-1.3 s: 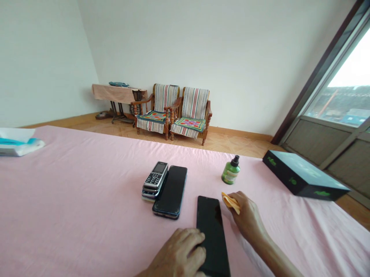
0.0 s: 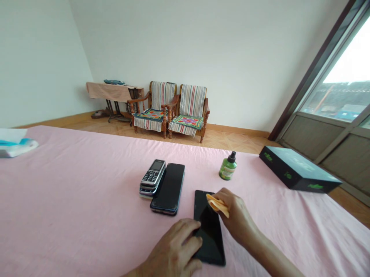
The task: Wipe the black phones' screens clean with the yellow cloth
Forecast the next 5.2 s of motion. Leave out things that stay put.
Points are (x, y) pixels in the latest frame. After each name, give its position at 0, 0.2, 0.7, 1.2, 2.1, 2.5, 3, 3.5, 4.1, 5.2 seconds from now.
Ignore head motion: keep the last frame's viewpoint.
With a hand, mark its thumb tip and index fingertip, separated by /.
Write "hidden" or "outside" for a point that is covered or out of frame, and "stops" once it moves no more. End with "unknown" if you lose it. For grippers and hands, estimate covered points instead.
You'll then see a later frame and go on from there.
yellow cloth: (217, 205) (208, 193) (203, 213) (204, 226) (208, 274) (224, 241) (225, 276) (218, 238) outside outside
left hand: (202, 262)/(206, 245) (203, 266)/(206, 247) (201, 268)/(209, 246) outside/(194, 254) (194, 256)/(190, 246) (201, 276)/(200, 234) (201, 274)/(201, 230) (200, 274)/(201, 229) (196, 268)/(203, 231) (188, 265)/(204, 232)
right hand: (217, 205)/(212, 209) (207, 193)/(200, 194) (200, 210)/(193, 207) (200, 221)/(195, 225) (201, 275)/(191, 265) (217, 244)/(207, 236) outside (212, 240)/(205, 234) outside outside

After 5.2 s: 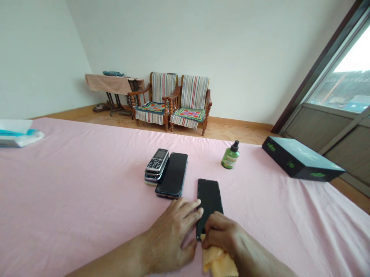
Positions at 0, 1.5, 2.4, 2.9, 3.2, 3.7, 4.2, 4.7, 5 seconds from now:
yellow cloth: (219, 260) (228, 262) (231, 217) (239, 244) (234, 254) (224, 259) (215, 253) (221, 256) (215, 261)
left hand: (191, 241)/(206, 214) (194, 235)/(212, 228) (208, 245)/(211, 227) (207, 247)/(210, 226) (203, 244)/(209, 226) (200, 243)/(209, 228) stops
right hand: outside/(200, 261) (215, 265)/(212, 261) (230, 219)/(221, 218) (242, 250)/(227, 248) (238, 255)/(225, 260) (223, 256)/(212, 260) (215, 254)/(201, 244) (218, 250)/(209, 256) (208, 246)/(202, 258)

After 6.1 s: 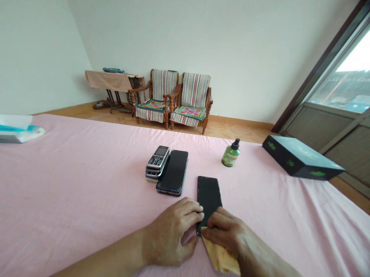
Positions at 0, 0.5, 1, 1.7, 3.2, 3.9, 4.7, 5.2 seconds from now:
yellow cloth: (221, 255) (226, 255) (237, 250) (234, 246) (228, 207) (211, 188) (204, 184) (199, 195)
left hand: (195, 237)/(212, 223) (194, 237)/(213, 224) (199, 237)/(211, 224) (205, 250)/(205, 225) (206, 254)/(206, 224) (207, 250)/(207, 226) (205, 249)/(206, 225) (203, 250)/(204, 226)
right hand: (209, 242)/(200, 248) (208, 244)/(202, 248) (227, 242)/(220, 253) (232, 243)/(221, 250) (223, 205)/(219, 207) (214, 184)/(207, 187) (204, 181)/(196, 179) (196, 191)/(193, 194)

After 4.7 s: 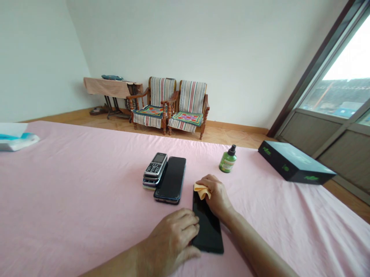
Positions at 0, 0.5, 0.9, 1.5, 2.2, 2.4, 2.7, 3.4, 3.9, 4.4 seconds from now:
yellow cloth: (202, 191) (198, 203) (202, 215) (204, 243) (208, 252) (216, 231) (216, 193) (197, 190) (205, 192) (216, 190)
left hand: (204, 260)/(205, 234) (202, 261)/(203, 235) (199, 262)/(201, 223) (197, 251)/(201, 218) (205, 261)/(202, 219) (205, 268)/(202, 219) (206, 267)/(206, 227) (207, 264)/(208, 229) (207, 262)/(207, 228) (207, 260)/(207, 227)
right hand: (202, 188)/(194, 186) (195, 199)/(191, 202) (195, 212)/(192, 215) (193, 254)/(189, 241) (206, 256)/(197, 254) (220, 236)/(201, 227) (220, 195)/(209, 190) (199, 187)/(193, 187) (207, 188)/(201, 191) (218, 189)/(212, 189)

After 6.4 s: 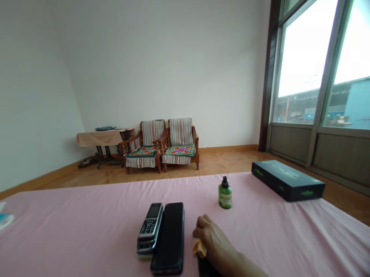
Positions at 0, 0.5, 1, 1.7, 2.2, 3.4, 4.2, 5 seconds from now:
yellow cloth: (199, 248) (205, 271) outside outside outside (218, 243) (211, 244) outside
right hand: (192, 246)/(196, 248) (192, 268)/(204, 271) outside outside outside (213, 239)/(208, 241) (209, 239)/(201, 238) outside

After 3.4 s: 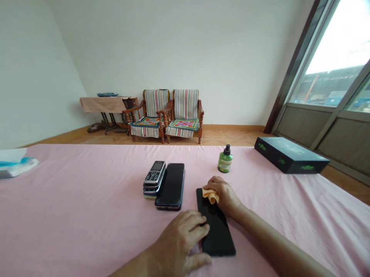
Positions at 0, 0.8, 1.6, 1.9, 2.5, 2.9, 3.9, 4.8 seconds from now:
yellow cloth: (211, 195) (205, 195) (228, 241) (221, 192) (232, 233) (203, 195) (238, 246) (217, 216)
black smartphone: (214, 220) (214, 220) (214, 220) (214, 220) (214, 220) (214, 220) (214, 220) (200, 207)
left hand: (216, 271)/(214, 230) (214, 265)/(213, 240) (215, 272)/(209, 229) (216, 270)/(211, 228) (215, 270)/(210, 226) (215, 271)/(210, 228) (214, 271)/(208, 225) (196, 240)/(202, 218)
right hand: (207, 192)/(203, 193) (204, 192)/(196, 190) (220, 243)/(211, 235) (220, 193)/(212, 192) (223, 229)/(217, 231) (203, 194)/(194, 194) (228, 246)/(220, 245) (202, 214)/(200, 215)

